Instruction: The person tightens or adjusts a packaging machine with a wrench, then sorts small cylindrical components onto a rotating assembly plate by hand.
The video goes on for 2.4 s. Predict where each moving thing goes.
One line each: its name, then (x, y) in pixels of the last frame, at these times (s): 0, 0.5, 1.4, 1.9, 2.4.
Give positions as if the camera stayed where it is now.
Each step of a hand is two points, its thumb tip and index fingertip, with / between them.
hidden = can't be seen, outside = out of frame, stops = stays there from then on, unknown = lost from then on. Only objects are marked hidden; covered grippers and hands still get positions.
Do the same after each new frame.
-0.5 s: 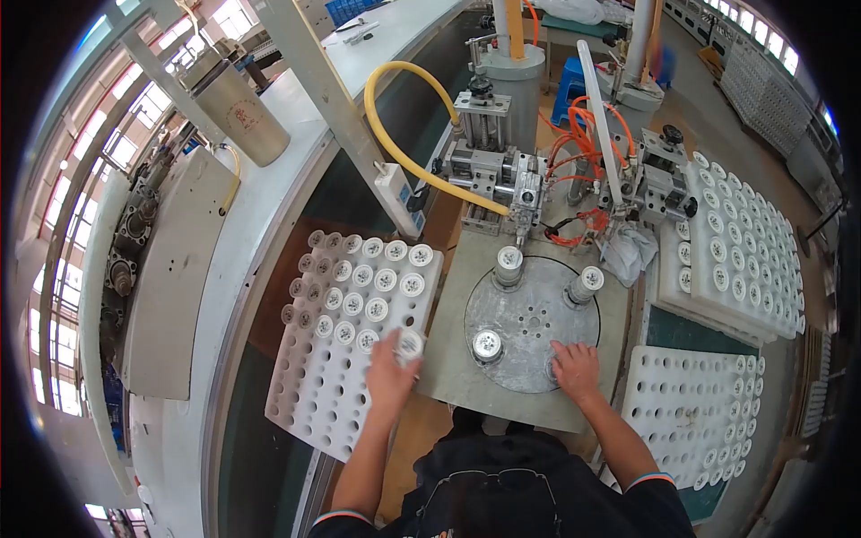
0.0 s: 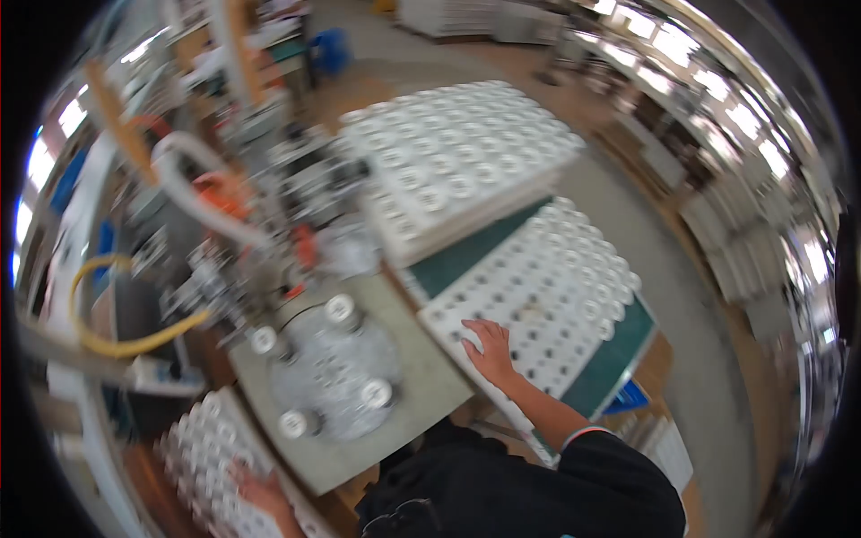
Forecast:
left hand: (272, 477)/(236, 463) (390, 394)/(366, 361) (338, 416)/(331, 402) (371, 410)/(353, 380) outside
right hand: (468, 344)/(470, 323) (582, 323)/(597, 298) (395, 406)/(383, 374) (381, 372)/(368, 352) (359, 397)/(340, 374)

